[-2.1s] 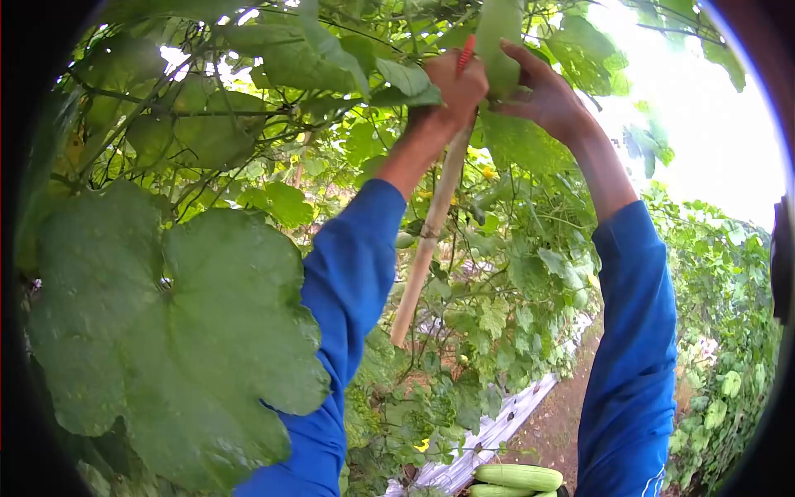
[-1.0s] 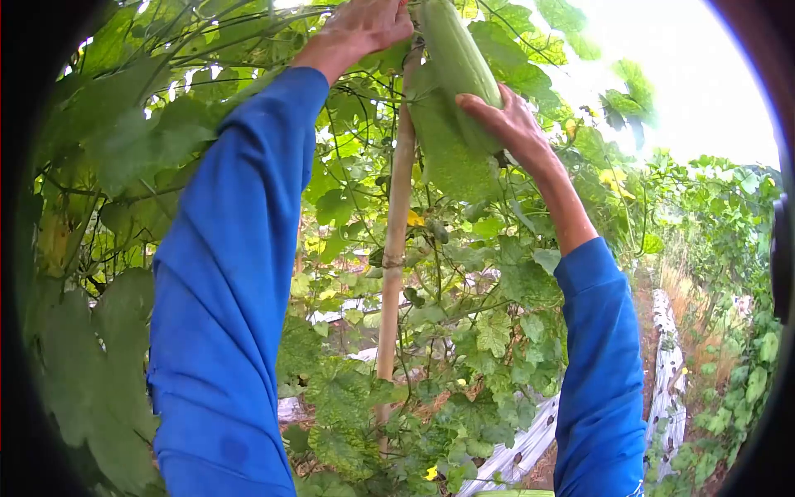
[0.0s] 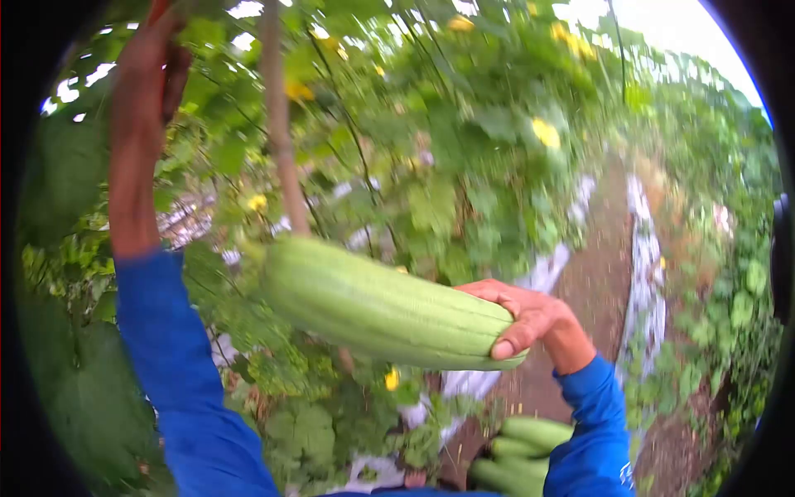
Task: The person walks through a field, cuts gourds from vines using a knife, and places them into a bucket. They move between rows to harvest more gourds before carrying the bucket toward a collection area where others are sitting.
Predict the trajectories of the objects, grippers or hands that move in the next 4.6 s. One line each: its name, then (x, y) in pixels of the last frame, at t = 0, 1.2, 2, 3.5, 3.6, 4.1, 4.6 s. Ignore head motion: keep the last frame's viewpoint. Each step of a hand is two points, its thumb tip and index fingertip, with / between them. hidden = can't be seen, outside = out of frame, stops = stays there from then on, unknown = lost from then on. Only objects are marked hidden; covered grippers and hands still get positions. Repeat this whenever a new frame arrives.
red-handled knife: (158, 10) (530, 475) (570, 397) (572, 244) (578, 230) (588, 209) (589, 215)
thick light green gourd: (388, 308) (572, 494) (605, 413) (637, 262) (638, 254) (630, 240) (638, 221)
black bucket of gourds: (522, 462) outside (597, 432) (637, 276) (638, 270) (629, 249) (639, 230)
left hand: (179, 13)/(193, 29) (535, 465)/(537, 479) (575, 386)/(571, 401) (570, 240)/(575, 246) (577, 225)/(581, 231) (587, 203)/(589, 210) (588, 211)/(591, 217)
right hand: (501, 354)/(432, 303) outside/(601, 484) (604, 378)/(606, 391) (632, 249)/(630, 253) (634, 241)/(632, 245) (628, 227)/(629, 233) (633, 210)/(634, 217)

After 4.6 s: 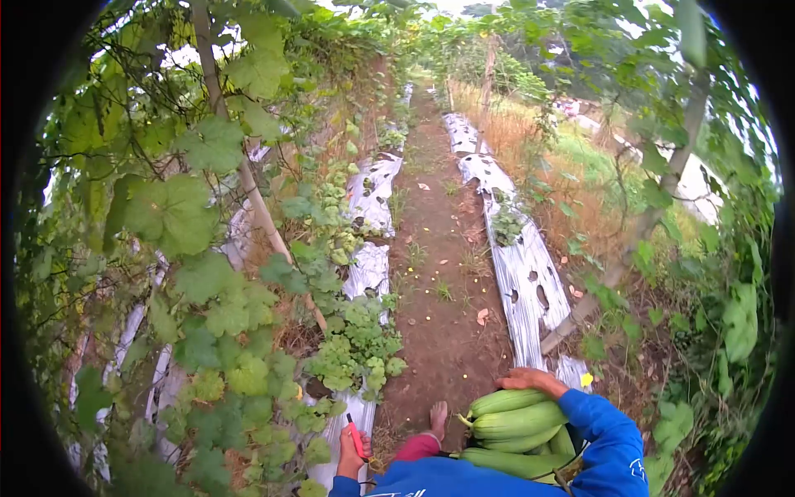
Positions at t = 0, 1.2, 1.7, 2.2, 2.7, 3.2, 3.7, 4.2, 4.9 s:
red-handled knife: (355, 436) (404, 253) (387, 185) (391, 159) (391, 152) (395, 117) (396, 100) (384, 59) (393, 41)
thick light green gourd: (519, 421) (505, 202) (466, 154) (450, 136) (441, 124) (441, 111) (439, 104) (428, 93) (417, 78)
black bucket of gourds: (524, 437) (510, 207) (469, 157) (453, 138) (444, 125) (442, 112) (441, 105) (429, 93) (417, 78)
left hand: (348, 425)/(363, 435) (397, 246)/(407, 250) (382, 180)/(389, 185) (389, 155)/(394, 159) (387, 150)/(393, 153) (393, 114)/(396, 117) (394, 97)/(397, 101) (384, 59)/(385, 61) (394, 41)/(392, 43)
right hand: (499, 383)/(504, 383) (488, 187)/(491, 195) (454, 145)/(457, 152) (439, 130)/(441, 136) (434, 122)/(434, 126) (434, 108)/(435, 111) (435, 104)/(432, 105) (422, 91)/(423, 95) (397, 39)/(395, 38)

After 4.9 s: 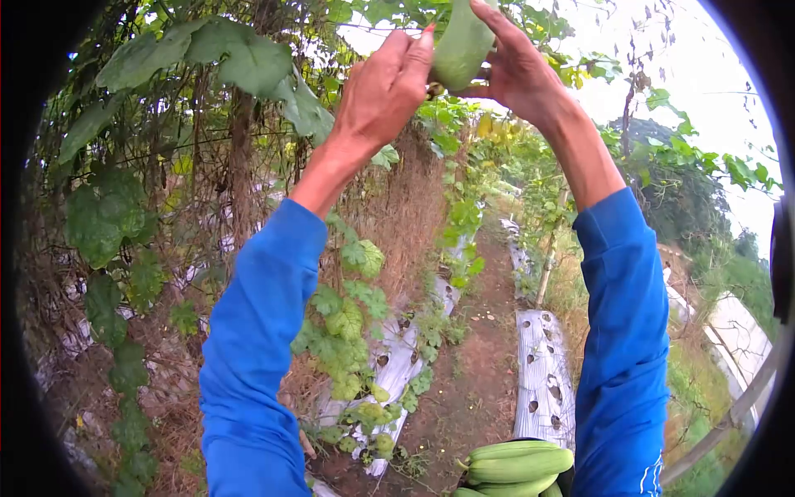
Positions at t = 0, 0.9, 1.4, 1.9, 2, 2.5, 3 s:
red-handled knife: (429, 32) (400, 298) (393, 362) (469, 446) (480, 443) (530, 406) hidden
thick light green gourd: (519, 466) (519, 466) (519, 466) (513, 464) (518, 460) (558, 416) (571, 364)
long curved green gourd: (463, 40) (511, 305) (509, 385) outside (511, 492) (551, 440) (570, 371)
black bucket of gourds: (519, 473) (519, 473) (519, 473) (514, 469) (518, 463) (557, 417) (568, 364)

